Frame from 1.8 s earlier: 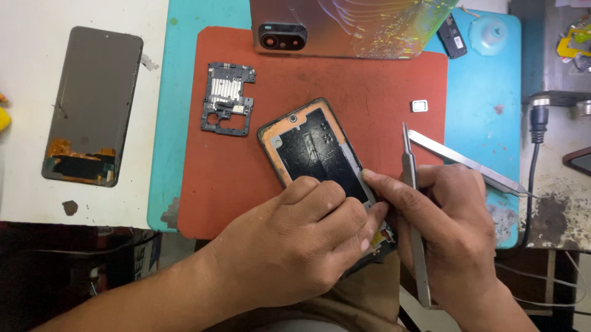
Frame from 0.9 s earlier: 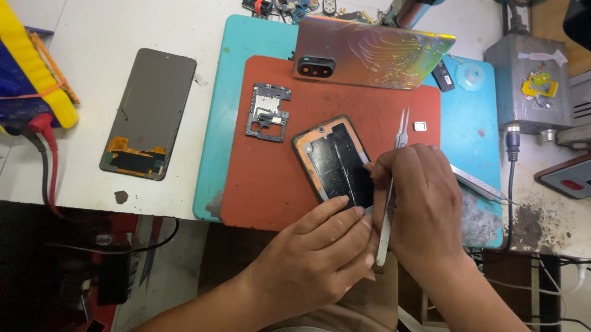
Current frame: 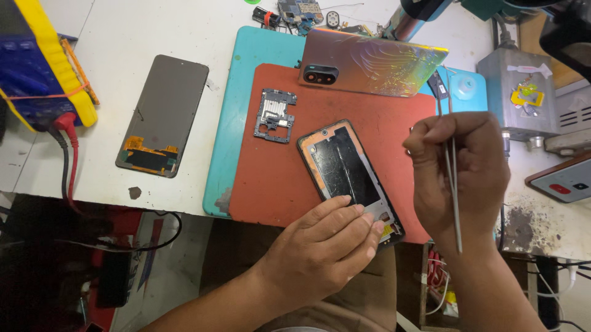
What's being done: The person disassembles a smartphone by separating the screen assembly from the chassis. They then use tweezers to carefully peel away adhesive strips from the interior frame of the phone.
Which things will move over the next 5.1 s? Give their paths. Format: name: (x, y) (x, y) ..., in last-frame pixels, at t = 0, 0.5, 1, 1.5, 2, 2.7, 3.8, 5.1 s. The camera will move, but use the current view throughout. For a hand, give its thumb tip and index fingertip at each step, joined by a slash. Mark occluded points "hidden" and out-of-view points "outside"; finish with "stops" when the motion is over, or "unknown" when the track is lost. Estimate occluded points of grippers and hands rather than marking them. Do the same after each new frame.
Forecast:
smartphone chassis with black and copper interior: (351, 186) (363, 217) (363, 238) (361, 224) (385, 198) (387, 191) (386, 185) (386, 186)
silver straight tweezers: (452, 171) (465, 279) (410, 293) (409, 288) (445, 298) (402, 277) (384, 243) (413, 244)
left hand: (370, 242)/(378, 231) (369, 288)/(379, 274) (380, 298)/(337, 149) (402, 229)/(353, 125) (405, 210)/(341, 118) (400, 217)/(341, 120) (382, 229)/(365, 133) (394, 206)/(348, 126)
right hand: (413, 138)/(439, 142) (410, 298)/(429, 277) (373, 302)/(385, 284) (383, 303)/(389, 287) (423, 297)/(427, 289) (409, 291)/(408, 274) (387, 261)/(386, 243) (391, 247)/(396, 222)

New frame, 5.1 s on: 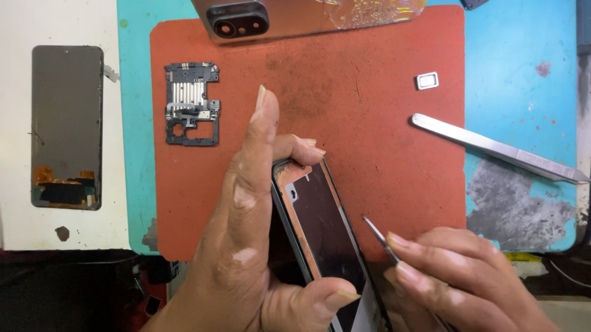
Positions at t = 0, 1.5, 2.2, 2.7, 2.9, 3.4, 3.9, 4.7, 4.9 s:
smartphone chassis with black and copper interior: (334, 256) (333, 264) (314, 264) (321, 256) (319, 256) (321, 256) (328, 258) stops
silver straight tweezers: (420, 293) (381, 273) (401, 304) (373, 260) (371, 254) (377, 256) (386, 260) (403, 294) (411, 304)
left hand: (352, 295)/(264, 134) (355, 291)/(258, 128) (335, 291)/(241, 143) (334, 275)/(250, 127) (336, 273)/(241, 134) (341, 279)/(254, 122) (348, 273)/(259, 113) (331, 274)/(240, 135) (327, 276)/(250, 128)
right hand: (388, 290)/(392, 257) (376, 290)/(378, 279) (374, 281)/(386, 272) (367, 269)/(382, 267) (367, 269)/(382, 257) (373, 276)/(383, 263) (370, 271)/(386, 260) (365, 259)/(379, 252) (366, 265)/(380, 258)

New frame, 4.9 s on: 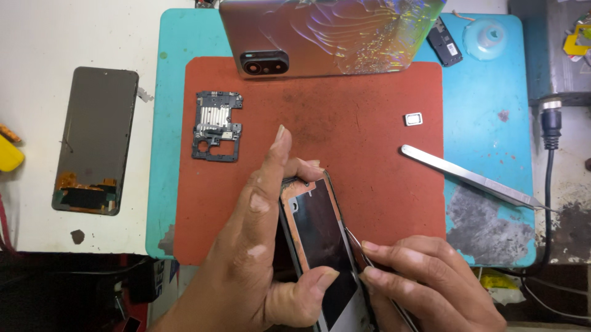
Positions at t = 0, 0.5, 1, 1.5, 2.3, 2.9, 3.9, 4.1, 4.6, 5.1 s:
smartphone chassis with black and copper interior: (330, 256) (328, 256) (337, 257) (329, 257) (340, 260) (338, 275) outside outside outside outside
silver straight tweezers: (395, 304) (394, 304) (405, 311) (397, 300) (400, 301) (443, 303) outside outside outside outside
left hand: (328, 271)/(270, 151) (341, 269)/(274, 146) (342, 273)/(276, 170) (340, 271)/(271, 177) (345, 270)/(279, 181) (343, 274)/(281, 150) outside/(403, 296) outside outside unknown
right hand: (358, 273)/(369, 265) (355, 268)/(365, 261) (359, 269)/(371, 259) (356, 263)/(368, 253) (360, 260)/(372, 251) (412, 277)/(435, 264) outside/(521, 329) outside outside outside

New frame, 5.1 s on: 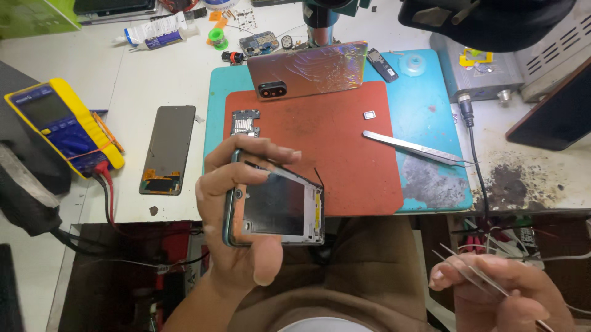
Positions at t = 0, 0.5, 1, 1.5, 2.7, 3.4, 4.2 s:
smartphone chassis with black and copper interior: (281, 205) (256, 213) (263, 198) (260, 193) (260, 193) (266, 198) (272, 201)
silver straight tweezers: (494, 286) (406, 233) (354, 198) (347, 194) (334, 201) (337, 205) (335, 200)
left hand: (270, 271)/(256, 164) (262, 279)/(216, 167) (265, 248)/(234, 156) (264, 241)/(237, 150) (266, 236)/(239, 151) (265, 241)/(248, 159) (265, 241)/(263, 166)
right hand: (524, 294)/(484, 259) (368, 208)/(369, 195) (322, 186)/(320, 174) (322, 187)/(308, 171) (320, 199)/(295, 169) (327, 200)/(299, 172) (325, 197)/(297, 168)

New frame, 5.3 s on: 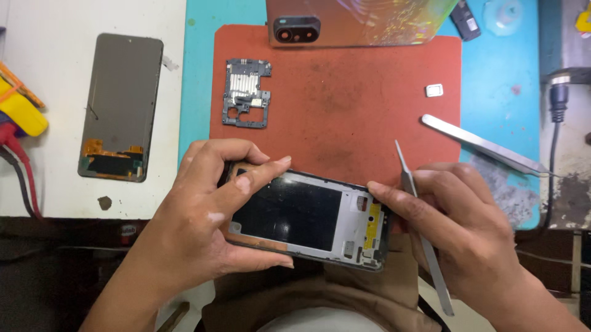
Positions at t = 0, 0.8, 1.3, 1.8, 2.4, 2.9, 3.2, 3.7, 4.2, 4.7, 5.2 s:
smartphone chassis with black and copper interior: (305, 217) (338, 257) (313, 263) (329, 264) (305, 264) (302, 258) (309, 254) (294, 251) (292, 261) (289, 254) (291, 249)
silver straight tweezers: (423, 231) (522, 297) (439, 296) (442, 297) (434, 298) (403, 263) (407, 260) (436, 275) (427, 292) (422, 285) (416, 268)
left hand: (285, 273)/(284, 172) (377, 328)/(185, 196) (161, 253)/(260, 254) (272, 303)/(274, 291) (161, 228)/(265, 256) (227, 247)/(246, 194) (298, 287)/(199, 180) (282, 278)/(186, 198) (309, 310)/(190, 214) (312, 304)/(191, 219) (333, 287)/(192, 197)
right hand: (399, 219)/(383, 182) (502, 292)/(515, 254) (434, 291)/(419, 267) (420, 285)/(418, 267) (404, 279)/(406, 263) (401, 285)/(395, 259) (402, 266)/(398, 247) (401, 260)/(413, 246) (396, 271)/(402, 252) (392, 255)/(400, 249) (390, 241)/(400, 243)

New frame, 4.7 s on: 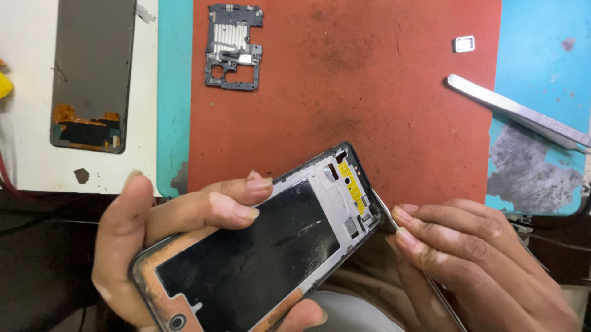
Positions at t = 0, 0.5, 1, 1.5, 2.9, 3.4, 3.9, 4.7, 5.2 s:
smartphone chassis with black and copper interior: (266, 247) (260, 247) (262, 256) (253, 283) (253, 280) (247, 281) (246, 282) (252, 279) (260, 281)
silver straight tweezers: (428, 280) (423, 261) (422, 258) (427, 271) (438, 272) (429, 260) (426, 265) (429, 277) (441, 281)
left hand: (291, 307)/(144, 205) (312, 296)/(131, 181) (305, 317)/(144, 203) outside/(121, 202) (317, 327)/(133, 216) (320, 331)/(128, 209) (317, 329)/(129, 209) (322, 328)/(133, 217) (320, 330)/(138, 211)
right hand: (395, 243)/(404, 238) (393, 228)/(404, 232) (395, 230)/(406, 232) (380, 204)/(399, 209) (389, 209)/(408, 216) (384, 206)/(404, 215) (377, 205)/(395, 208) (397, 243)/(413, 245) (376, 204)/(399, 206)

